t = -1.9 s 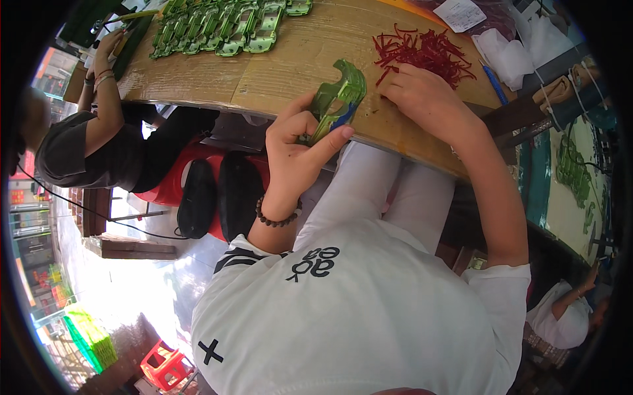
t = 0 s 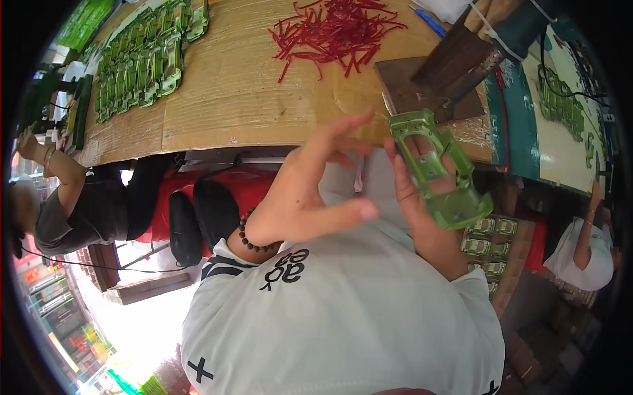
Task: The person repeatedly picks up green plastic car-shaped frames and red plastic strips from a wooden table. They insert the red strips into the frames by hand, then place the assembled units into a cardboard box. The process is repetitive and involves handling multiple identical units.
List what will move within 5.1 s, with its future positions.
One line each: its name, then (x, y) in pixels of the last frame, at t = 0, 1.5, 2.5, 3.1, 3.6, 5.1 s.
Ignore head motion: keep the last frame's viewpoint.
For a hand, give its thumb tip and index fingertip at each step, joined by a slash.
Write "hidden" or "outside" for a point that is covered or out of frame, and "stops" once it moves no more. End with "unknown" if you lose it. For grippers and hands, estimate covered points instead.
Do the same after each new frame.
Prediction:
green toy car shell: (437, 170) (479, 162) (477, 162) (470, 160) (517, 160) (238, 38)
green toy car shell: (437, 170) (479, 162) (477, 162) (470, 160) (517, 160) hidden
left hand: (373, 218)/(362, 116) (414, 169)/(419, 85) (413, 176)/(422, 88) (405, 176)/(414, 88) (396, 134)/(393, 69) (265, 51)/(244, 45)
right hand: (447, 147)/(416, 125) (477, 133)/(452, 106) (486, 122)/(460, 103) (476, 117)/(443, 103) (532, 139)/(515, 121) (332, 69)/(332, 65)

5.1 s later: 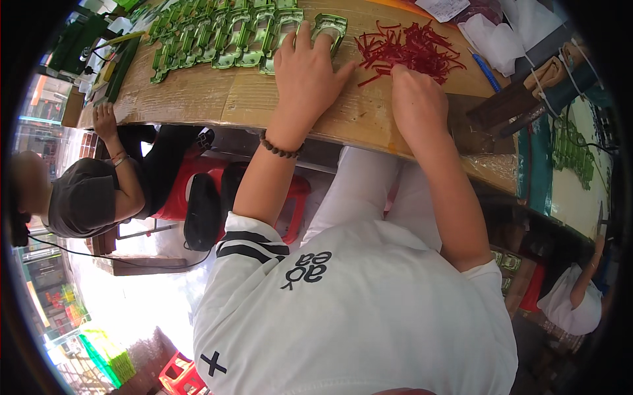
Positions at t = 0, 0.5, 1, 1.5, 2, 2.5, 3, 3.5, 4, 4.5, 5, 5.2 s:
green toy car shell: (325, 38) (309, 48) (297, 93) (299, 100) (319, 110) (310, 115) (326, 117) (358, 143) (365, 141) (372, 164) (380, 212) (382, 213)
red plastic strip: hidden hidden hidden hidden hidden hidden (395, 65) (378, 103) (393, 117) (438, 140) (424, 209) (427, 211)
left hand: (347, 57)/(330, 46) (329, 68)/(305, 75) (315, 114)/(293, 125) (317, 122)/(298, 135) (334, 133)/(318, 140) (325, 137)/(307, 148) (336, 140)/(330, 143) (359, 170)/(356, 170) (371, 171)/(363, 168) (353, 181)/(365, 174) (338, 190)/(373, 209) (331, 193)/(379, 204)
right hand: (402, 89)/(402, 86) (404, 91)/(402, 88) (399, 95)/(389, 84) (399, 108)/(383, 93) (396, 106)/(386, 95) (394, 95)/(390, 91) (385, 63)/(388, 55) (403, 115)/(386, 98) (400, 132)/(398, 105) (431, 173)/(449, 124) (431, 247)/(425, 198) (435, 243)/(425, 200)

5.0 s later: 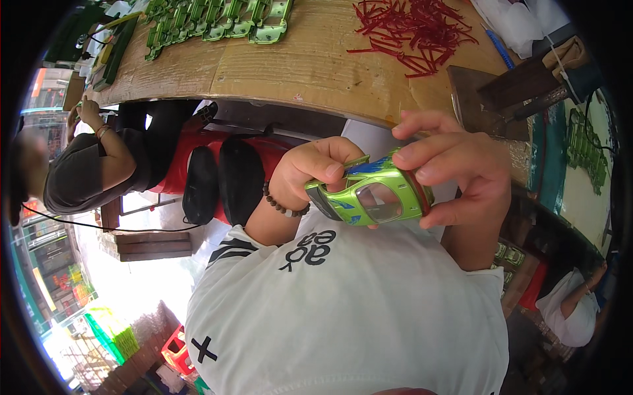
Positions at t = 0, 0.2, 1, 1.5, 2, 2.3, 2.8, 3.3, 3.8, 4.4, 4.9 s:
green toy car shell: (369, 192) (372, 193) (425, 148) (504, 165) (510, 177) (517, 177) (511, 175) (515, 177) stops
left hand: (324, 164)/(365, 187) (318, 167)/(371, 182) (419, 196)/(419, 150) (474, 128)/(475, 84) (463, 166)/(481, 99) (461, 175)/(487, 105) (460, 173)/(485, 99) (461, 178)/(488, 102) (460, 183)/(493, 109) (458, 181)/(492, 110) (464, 175)/(491, 104)
right hand: (425, 237)/(420, 180) (431, 232)/(421, 182) (446, 151)/(465, 116) (508, 149)/(493, 121) (513, 152)/(492, 124) (516, 155)/(495, 126) (521, 151)/(502, 123) (527, 155)/(509, 122) (531, 159)/(511, 124) (532, 158)/(513, 126) (526, 156)/(508, 133)

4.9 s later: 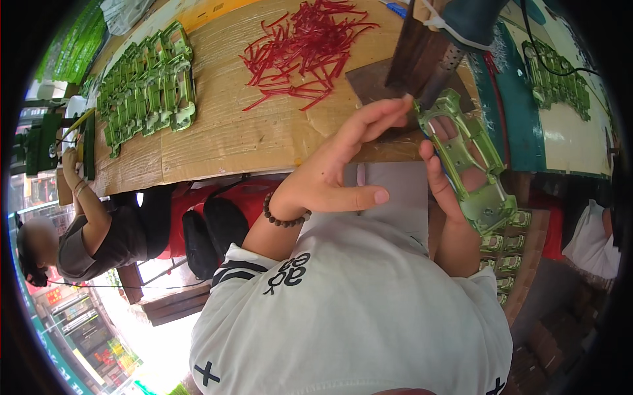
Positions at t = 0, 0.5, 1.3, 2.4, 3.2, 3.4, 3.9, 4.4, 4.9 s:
green toy car shell: (464, 160) (517, 107) (549, 59) hidden hidden hidden hidden hidden hidden
green toy car shell: (180, 97) (180, 97) (180, 97) (188, 162) (202, 169) (208, 165) (238, 173) (251, 179) (257, 216)
red plastic strip: hidden hidden hidden hidden hidden hidden (265, 113) (269, 152) (302, 199)
left hand: (386, 190)/(393, 97) (365, 141)/(343, 78) (202, 135)/(188, 120) (214, 171)/(204, 184) (228, 184)/(218, 195) (235, 184)/(223, 194) (257, 197)/(252, 205) (269, 206)/(262, 212) (234, 206)/(285, 211)
right hand: (473, 127)/(435, 114) (525, 101)/(524, 86) (542, 66)/(549, 65) (298, 120)/(285, 109) (326, 107)/(318, 104) (309, 98)/(302, 94) (280, 108)/(256, 102) (286, 150)/(255, 143) (310, 229)/(291, 177)

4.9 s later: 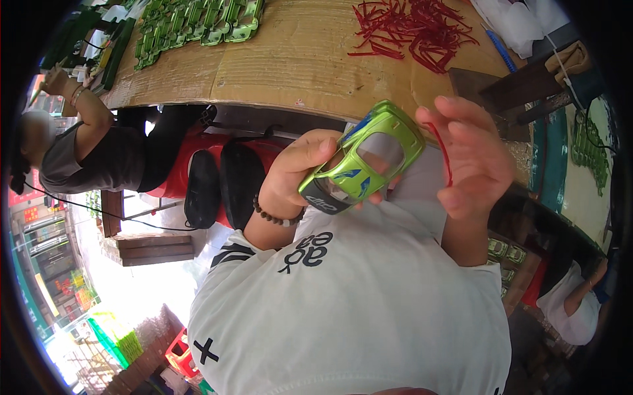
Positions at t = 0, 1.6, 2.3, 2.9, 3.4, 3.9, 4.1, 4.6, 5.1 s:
green toy car shell: (363, 158) (452, 170) (517, 176) (519, 179) (516, 170) (522, 177) (523, 178) (518, 174) (557, 149)
left hand: (328, 140)/(377, 166) (414, 207)/(420, 144) (467, 138)/(476, 91) (469, 155)/(484, 98) (471, 163)/(486, 106) (473, 169)/(492, 117) (474, 169)/(492, 117) (473, 169)/(489, 114) (460, 137)/(473, 94)
right hand: (435, 186)/(443, 130) (475, 148)/(452, 119) (515, 145)/(500, 121) (519, 149)/(495, 120) (514, 140)/(506, 123) (527, 146)/(521, 131) (529, 148)/(523, 133) (529, 151)/(516, 136) (565, 138)/(565, 133)

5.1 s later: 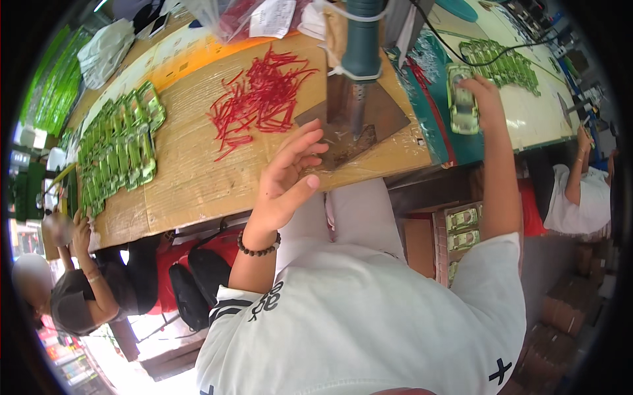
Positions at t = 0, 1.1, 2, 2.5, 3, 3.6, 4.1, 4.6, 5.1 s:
green toy car shell: (144, 154) (181, 155) (200, 211) (223, 213) (226, 217) (252, 207) (374, 186) (397, 182) (399, 175)
left hand: (318, 179)/(316, 132) (200, 174)/(187, 179) (212, 236)/(211, 246) (236, 237)/(231, 247) (256, 241)/(242, 246) (283, 244)/(262, 239) (316, 185)/(309, 149) (313, 174)/(311, 131) (312, 187)/(313, 131)
right hand: (463, 82)/(464, 77) (326, 231)/(319, 215) (236, 163)/(222, 159) (242, 175)/(212, 177) (246, 206)/(239, 175) (263, 226)/(274, 171) (389, 147)/(349, 152) (395, 143)/(355, 143) (396, 140)/(351, 135)

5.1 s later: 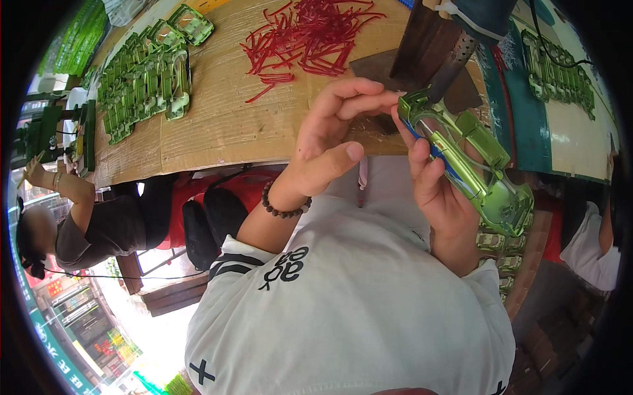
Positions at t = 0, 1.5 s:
left hand: (361, 150)/(372, 81) (400, 182)/(412, 90)
right hand: (464, 117)/(416, 98) (482, 120)/(451, 105)

